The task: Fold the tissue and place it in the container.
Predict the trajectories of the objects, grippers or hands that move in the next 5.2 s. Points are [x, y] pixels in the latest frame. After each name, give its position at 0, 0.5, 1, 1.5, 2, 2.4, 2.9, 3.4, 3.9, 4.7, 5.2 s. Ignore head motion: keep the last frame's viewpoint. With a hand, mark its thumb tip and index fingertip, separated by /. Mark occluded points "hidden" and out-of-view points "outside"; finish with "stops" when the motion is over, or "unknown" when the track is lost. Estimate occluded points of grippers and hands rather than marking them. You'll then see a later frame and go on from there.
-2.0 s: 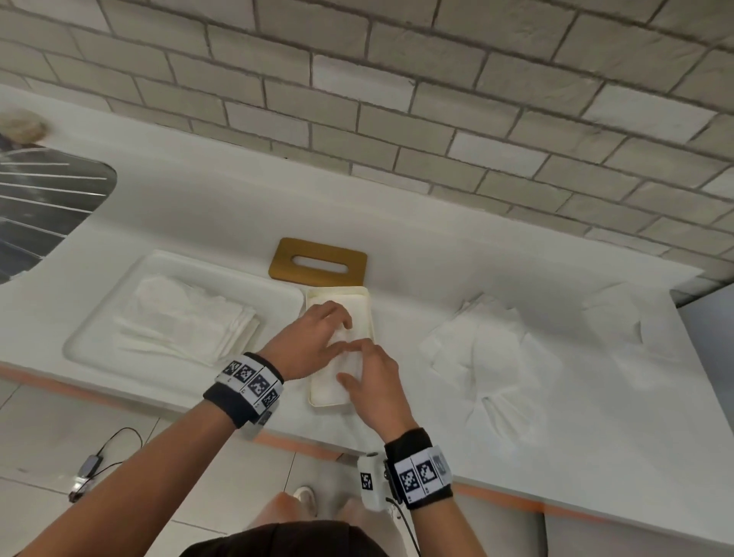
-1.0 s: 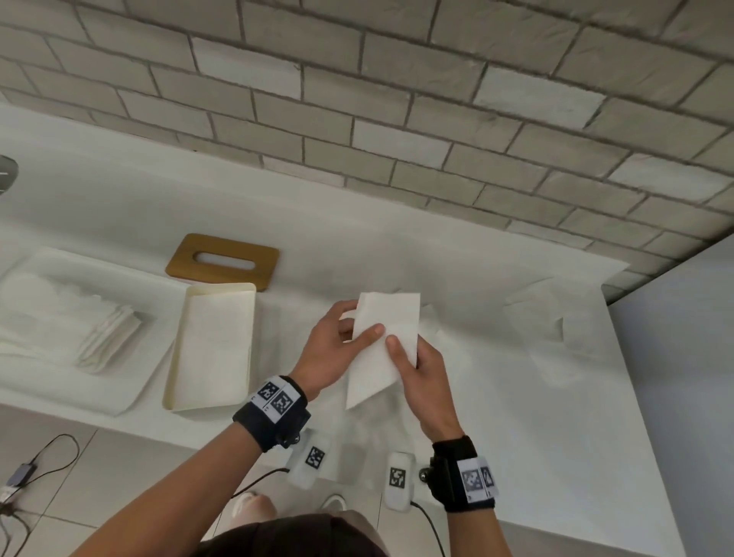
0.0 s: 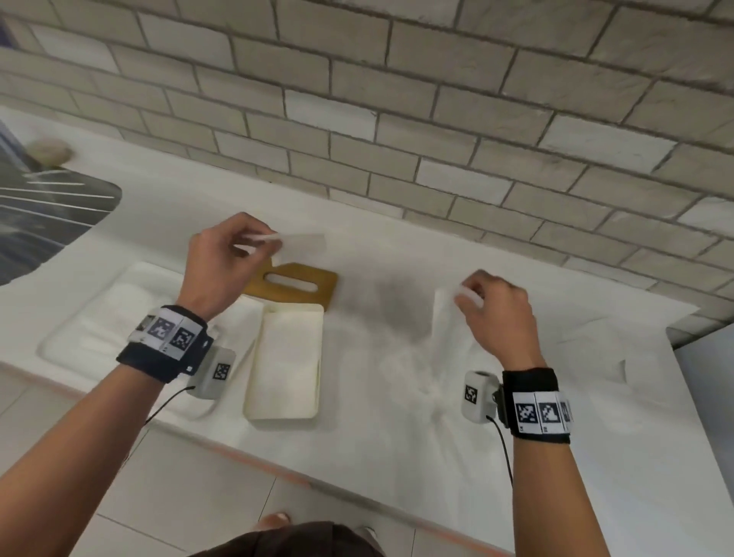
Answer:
white tissue: [288, 242] [285, 357] hidden hidden hidden hidden hidden hidden hidden hidden hidden
white tissue: [452, 333] [307, 251] [284, 354] [285, 360] [285, 360] [285, 360] [285, 360] [285, 360] hidden hidden hidden
white tissue: hidden hidden hidden hidden hidden [462, 415] [487, 397] [382, 345] [282, 365] [300, 359] [300, 359]
white tissue: hidden hidden hidden hidden hidden hidden hidden hidden hidden [455, 355] [449, 321]
left hand: [276, 244]/[271, 240] [270, 387]/[276, 384] [239, 375]/[250, 372] [292, 365]/[306, 350] [316, 375]/[320, 321] [448, 421]/[447, 383] [446, 395]/[441, 381] [364, 315]/[362, 296] [277, 340]/[279, 309] [405, 378]/[403, 346] [451, 341]/[412, 276]
right hand: [460, 296]/[463, 292] [341, 250]/[337, 244] [288, 405]/[275, 401] [268, 408]/[276, 409] [449, 412]/[469, 396] [467, 417]/[465, 411] [513, 362]/[520, 369] [383, 339]/[420, 306] [294, 390]/[296, 376] [467, 370]/[479, 392] [463, 316]/[463, 335]

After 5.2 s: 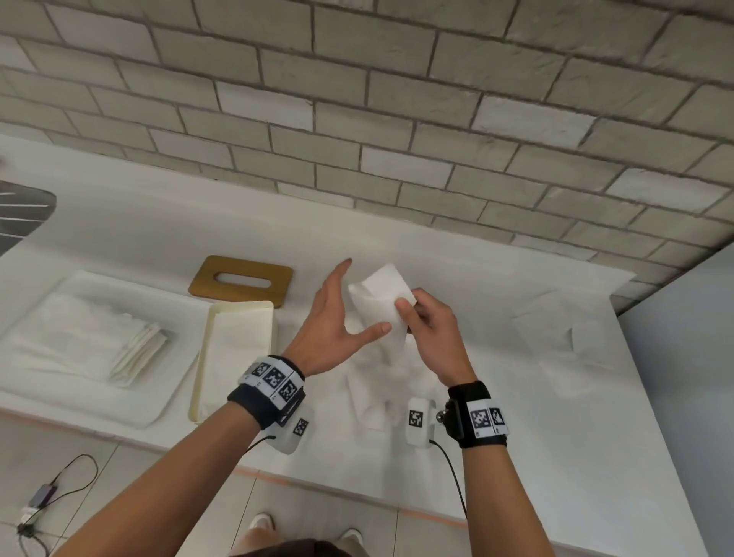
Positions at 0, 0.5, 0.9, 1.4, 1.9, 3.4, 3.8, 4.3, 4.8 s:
white tissue: [380, 303] [261, 278] [226, 354] [233, 363] [233, 363] hidden hidden hidden hidden
white tissue: hidden hidden hidden [377, 370] [418, 373] [223, 360] [168, 306] [222, 361] [181, 399]
white tissue: hidden hidden hidden hidden [365, 346] [114, 288] [106, 292] [123, 285] [178, 330]
left hand: [388, 323]/[350, 263] [248, 272]/[254, 281] [231, 326]/[218, 327] [268, 338]/[265, 319] [364, 406]/[369, 365] [95, 265]/[89, 249] [114, 252]/[117, 236] [108, 268]/[93, 228] [163, 298]/[174, 279]
right hand: [399, 298]/[403, 317] [294, 317]/[305, 316] [226, 406]/[220, 404] [386, 410]/[383, 376] [425, 367]/[422, 362] [227, 371]/[246, 332] [183, 301]/[224, 255] [245, 354]/[246, 340] [225, 322]/[240, 313]

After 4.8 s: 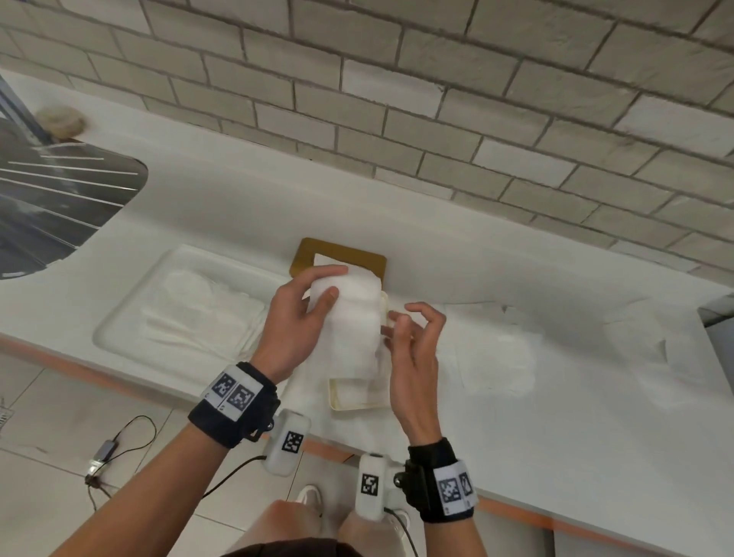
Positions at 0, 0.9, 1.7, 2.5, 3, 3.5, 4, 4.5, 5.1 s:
white tissue: [349, 322] [369, 349] [369, 349] [369, 349] [369, 349] [369, 349] [369, 349] hidden hidden
white tissue: hidden hidden hidden [487, 369] [491, 382] [502, 348] [330, 268] [319, 296] [363, 350]
white tissue: hidden hidden hidden [521, 376] [545, 384] [525, 380] [383, 328] [362, 355] hidden
left hand: [332, 288]/[345, 270] [374, 384]/[372, 326] [455, 320]/[454, 296] [475, 354]/[461, 338] [479, 361]/[464, 369] [475, 327]/[479, 309] [312, 256]/[319, 237] [313, 303]/[307, 258] [347, 342]/[350, 309]
right hand: [401, 318]/[406, 309] [438, 336]/[442, 330] [475, 361]/[498, 353] [522, 373]/[522, 367] [564, 405]/[563, 394] [523, 380]/[540, 345] [384, 347]/[394, 297] [371, 348]/[371, 302] [391, 361]/[394, 339]

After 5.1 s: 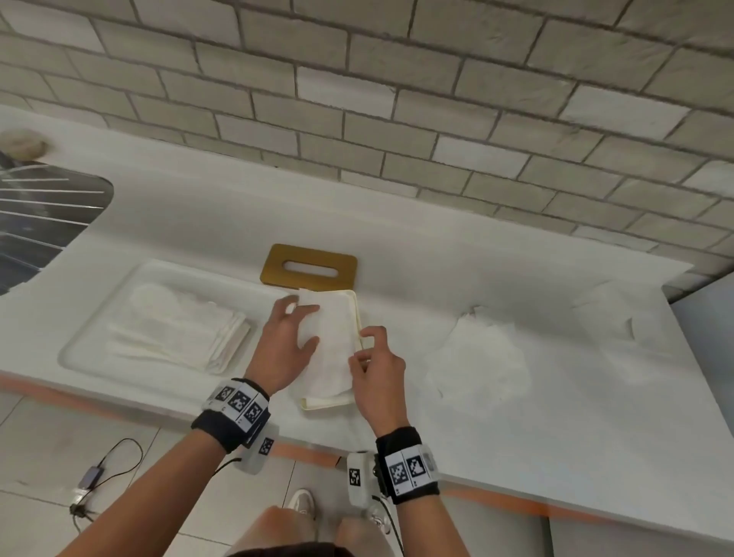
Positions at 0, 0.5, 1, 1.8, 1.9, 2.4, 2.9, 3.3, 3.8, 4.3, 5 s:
white tissue: [328, 348] [343, 342] [343, 342] [343, 342] [343, 342] [343, 342] hidden hidden hidden hidden hidden
white tissue: hidden hidden [470, 364] [437, 319] [431, 315] [407, 304] [327, 336] [303, 325] hidden hidden hidden
white tissue: hidden hidden hidden [485, 335] [484, 333] [459, 278] [354, 330] [333, 333] [328, 351] [320, 340] [320, 340]
white tissue: hidden hidden hidden hidden hidden hidden hidden hidden hidden [481, 342] [554, 369]
left hand: [315, 342]/[317, 309] [366, 359]/[357, 314] [478, 369]/[455, 356] [433, 304]/[423, 296] [426, 305]/[415, 297] [405, 304]/[410, 281] [324, 304]/[352, 304] [315, 313]/[317, 303] [340, 354]/[343, 319] [430, 340]/[424, 316] [465, 352]/[449, 340]
right hand: [358, 357]/[361, 335] [441, 351]/[433, 338] [469, 352]/[474, 350] [491, 336]/[515, 331] [498, 328]/[510, 326] [499, 282]/[498, 253] [368, 301]/[380, 283] [347, 354]/[365, 326] [347, 366]/[344, 348] [459, 349]/[503, 356] [554, 364]/[561, 349]

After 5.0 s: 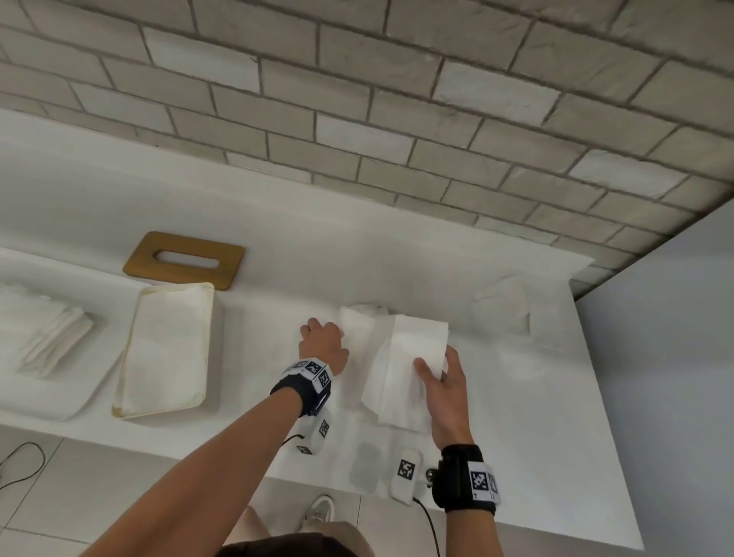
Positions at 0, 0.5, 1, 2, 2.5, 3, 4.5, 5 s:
white tissue: [407, 368] [354, 340] [73, 295] outside outside outside hidden hidden
white tissue: [359, 335] [317, 312] [236, 251] outside [56, 320] [52, 331] [145, 349] [160, 346]
left hand: [345, 349]/[332, 336] [318, 322]/[310, 290] [166, 283]/[211, 280] [21, 332]/[16, 290] [77, 365]/[56, 345] [55, 327]/[45, 340] [147, 334]/[148, 297] [181, 370]/[188, 319]
right hand: [419, 362]/[430, 345] [382, 320]/[372, 306] [196, 261]/[182, 257] [111, 297]/[141, 285] [101, 280]/[120, 284] [112, 278]/[131, 273] [192, 354]/[188, 340] [290, 348]/[275, 333]

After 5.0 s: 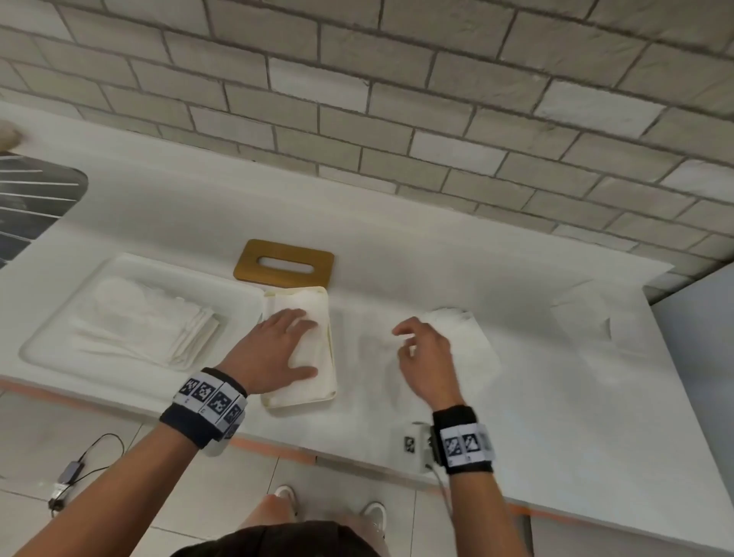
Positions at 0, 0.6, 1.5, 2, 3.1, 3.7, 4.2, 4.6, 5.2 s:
bunch of white tissues: [461, 346] [454, 355] [408, 298] [399, 321] [318, 311] [284, 292] [297, 339] [304, 350] [304, 350]
white tissue: hidden hidden [448, 339] [449, 348] [322, 320] hidden hidden hidden hidden
left hand: [317, 367]/[315, 320] [440, 370]/[438, 356] [397, 287]/[387, 292] [388, 298]/[378, 288] [279, 275]/[316, 279] [256, 258]/[265, 248] [274, 302]/[266, 278] [319, 360]/[322, 317] [312, 397]/[315, 315]
right hand: [406, 348]/[394, 334] [478, 353]/[480, 354] [464, 334]/[471, 338] [468, 337]/[473, 338] [352, 292]/[350, 296] [290, 306]/[336, 265] [320, 365]/[317, 355] [352, 350]/[349, 349] [445, 327]/[443, 329]

